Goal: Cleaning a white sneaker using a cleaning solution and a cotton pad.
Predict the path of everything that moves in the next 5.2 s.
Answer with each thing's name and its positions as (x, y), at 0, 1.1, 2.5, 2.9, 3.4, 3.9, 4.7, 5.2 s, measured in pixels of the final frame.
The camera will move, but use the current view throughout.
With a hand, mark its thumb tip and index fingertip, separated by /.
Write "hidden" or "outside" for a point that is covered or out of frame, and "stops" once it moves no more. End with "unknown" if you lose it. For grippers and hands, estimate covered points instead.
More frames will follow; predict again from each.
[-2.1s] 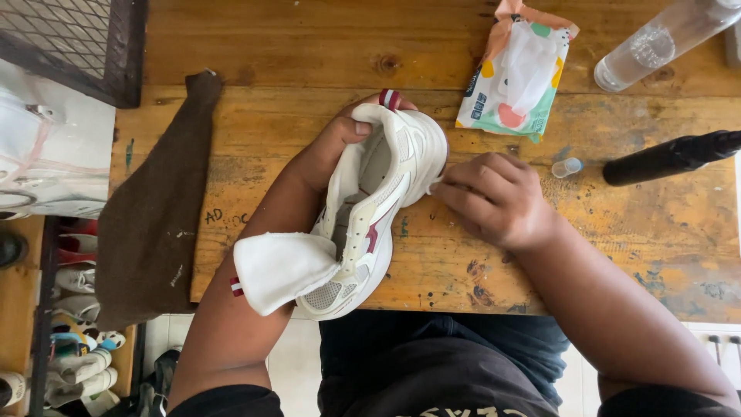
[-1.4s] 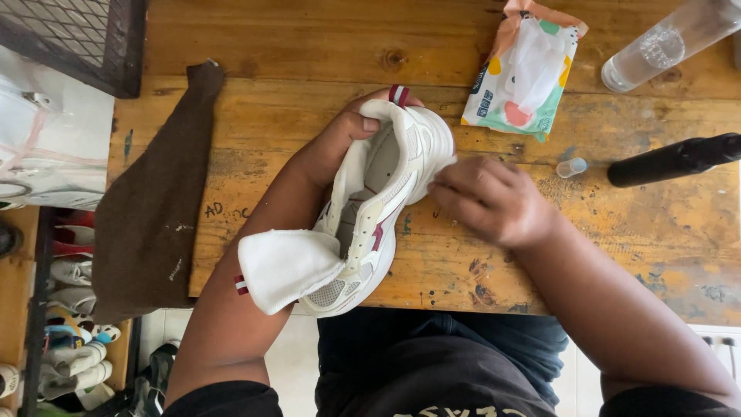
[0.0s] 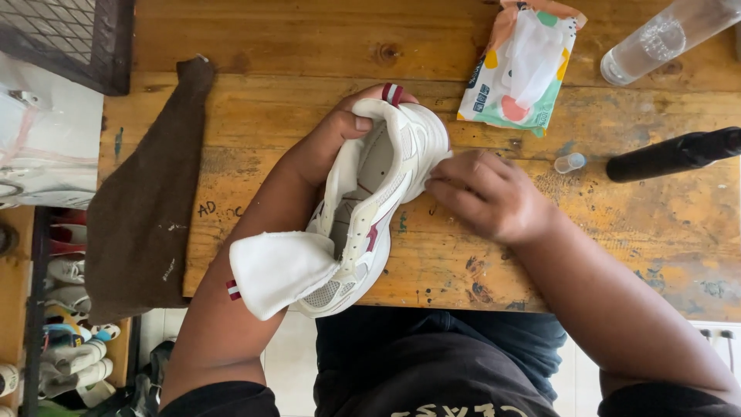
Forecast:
small white cotton pad: (441, 162) (445, 159) (445, 157) (449, 152) (453, 145) (451, 156) (456, 155) (436, 192)
left hand: (369, 127)/(415, 95) (369, 130)/(417, 95) (369, 131)/(416, 99) (363, 122)/(411, 92) (364, 126)/(415, 96) (363, 125)/(419, 95) (353, 129)/(421, 99) (355, 128)/(423, 99)
right hand: (436, 186)/(430, 188) (446, 178)/(436, 181) (454, 164)/(439, 171) (441, 184)/(427, 192) (458, 155)/(450, 156) (457, 170)/(445, 169) (462, 163)/(448, 165) (452, 191)/(434, 195)

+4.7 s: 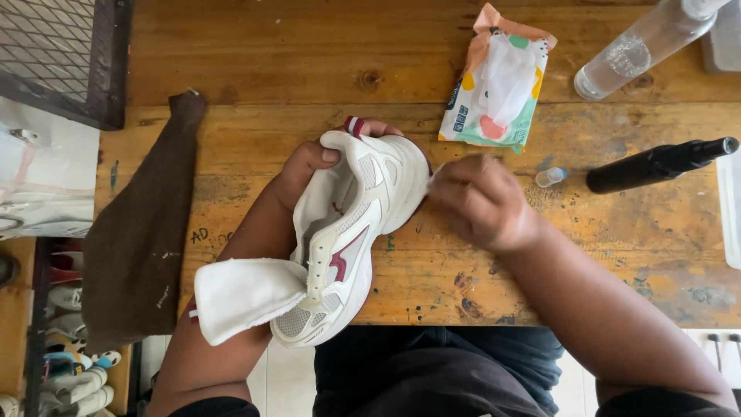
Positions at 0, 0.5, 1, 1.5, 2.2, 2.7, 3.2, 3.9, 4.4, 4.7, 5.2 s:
white sneaker with maroon trim: (339, 235) (339, 237) (337, 234) (335, 235) (337, 241) (341, 236) (345, 238) (348, 245) stops
small white cotton pad: (434, 176) (417, 212) (435, 179) (488, 158) (486, 167) (478, 170) (472, 169) (438, 180) hidden hidden hidden
left hand: (334, 156)/(400, 123) (336, 155)/(402, 123) (331, 154)/(399, 123) (324, 153)/(392, 122) (329, 165)/(407, 135) (333, 157)/(402, 132) (348, 154)/(405, 127) (363, 172)/(419, 146) (367, 182)/(423, 151) stops
right hand: (441, 184)/(427, 186) (432, 211)/(416, 216) (436, 197)/(422, 200) (498, 153)/(500, 155) (497, 151)/(501, 151) (488, 155)/(491, 154) (480, 158)/(485, 158) (442, 174)/(444, 174) (444, 180)/(437, 190) (451, 176)/(435, 186) (455, 197)/(432, 205)

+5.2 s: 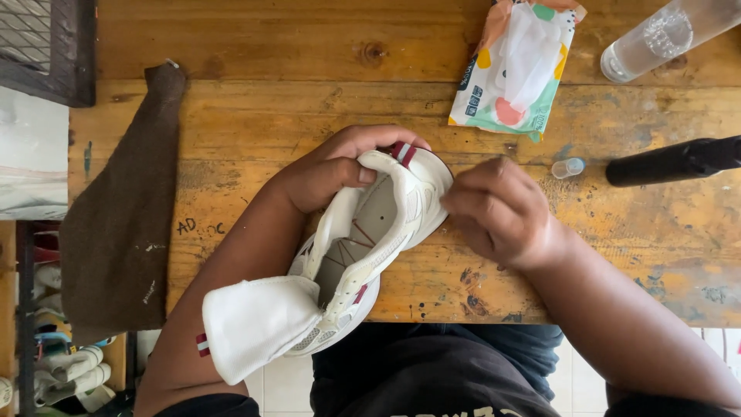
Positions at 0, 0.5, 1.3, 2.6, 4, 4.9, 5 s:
small white cotton pad: hidden (445, 189) (447, 189) (430, 214) hidden (439, 197) (439, 197)
left hand: (366, 181)/(431, 148) (362, 174)/(422, 151) (366, 182)/(419, 165) (362, 167)/(413, 151) (363, 165)/(412, 149) (365, 168)/(416, 147) (363, 166)/(416, 143)
right hand: (467, 195)/(441, 203) (459, 202)/(446, 204) (447, 204)/(440, 214) (429, 217)/(422, 227) (409, 239)/(399, 247) (429, 212)/(421, 220) (404, 244)/(394, 252)

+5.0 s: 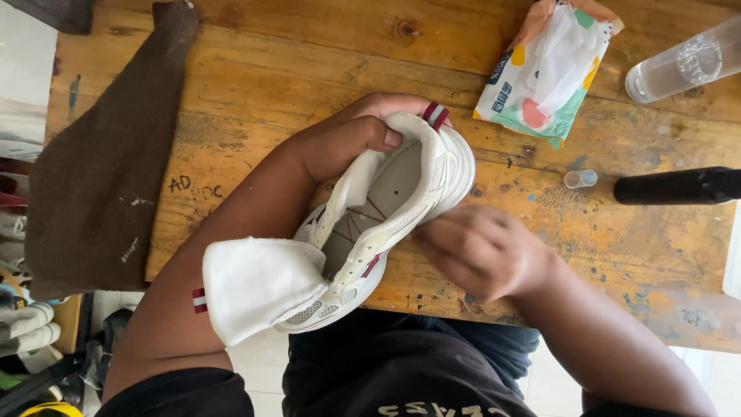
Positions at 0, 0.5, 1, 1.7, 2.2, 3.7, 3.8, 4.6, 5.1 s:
small white cotton pad: (467, 189) (467, 188) hidden hidden (470, 179) (458, 204) (453, 203) (423, 227) (457, 195)
right hand: (422, 232)/(411, 239) (455, 210)/(448, 210) (421, 235)/(413, 242) (428, 231)/(417, 237) (474, 190)/(463, 197) (463, 206)/(463, 211) (457, 206)/(455, 213) (435, 230)/(428, 238) (469, 189)/(458, 198)

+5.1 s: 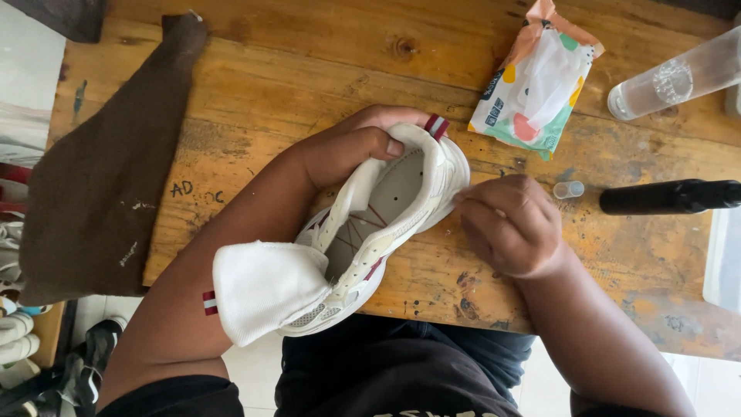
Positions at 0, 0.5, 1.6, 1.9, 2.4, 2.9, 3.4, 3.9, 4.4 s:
white sneaker with maroon trim: (362, 226) (359, 225) (365, 228) (363, 232) (368, 233) (378, 245) stops
small white cotton pad: (454, 200) hidden hidden hidden (471, 183) (494, 190) (496, 196) (498, 210) hidden
left hand: (393, 149)/(440, 135) (389, 151)/(439, 141) (398, 158)/(446, 151) (394, 163)/(451, 143) (399, 172)/(453, 149) (405, 193)/(460, 162) stops
right hand: (466, 195)/(455, 204) (440, 230)/(427, 232) (467, 204)/(454, 204) (472, 197)/(461, 195) (487, 186)/(471, 184) (480, 176)/(477, 174) (477, 181)/(472, 183) (480, 198)/(473, 201) (476, 177)/(467, 182)

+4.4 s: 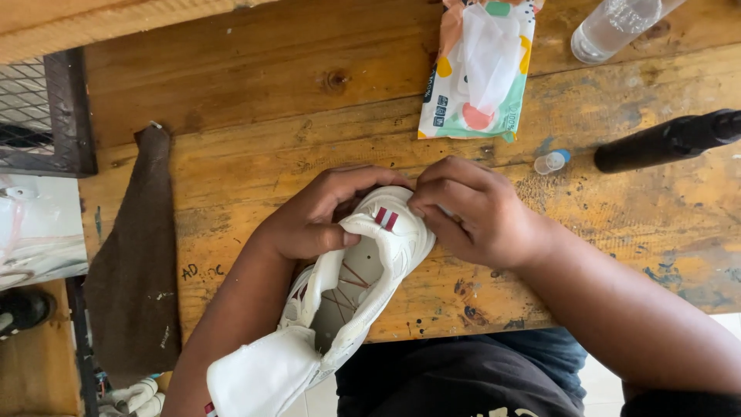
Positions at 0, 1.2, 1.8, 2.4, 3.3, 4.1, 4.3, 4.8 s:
small white cotton pad: hidden hidden hidden hidden (427, 204) (444, 217) (450, 232) hidden
right hand: (418, 199)/(413, 206) (431, 215)/(421, 225) (420, 204)/(412, 213) (433, 214)/(418, 221) (434, 200)/(429, 204) (422, 211)/(415, 211) (429, 222)/(420, 225) (432, 217)/(420, 224)

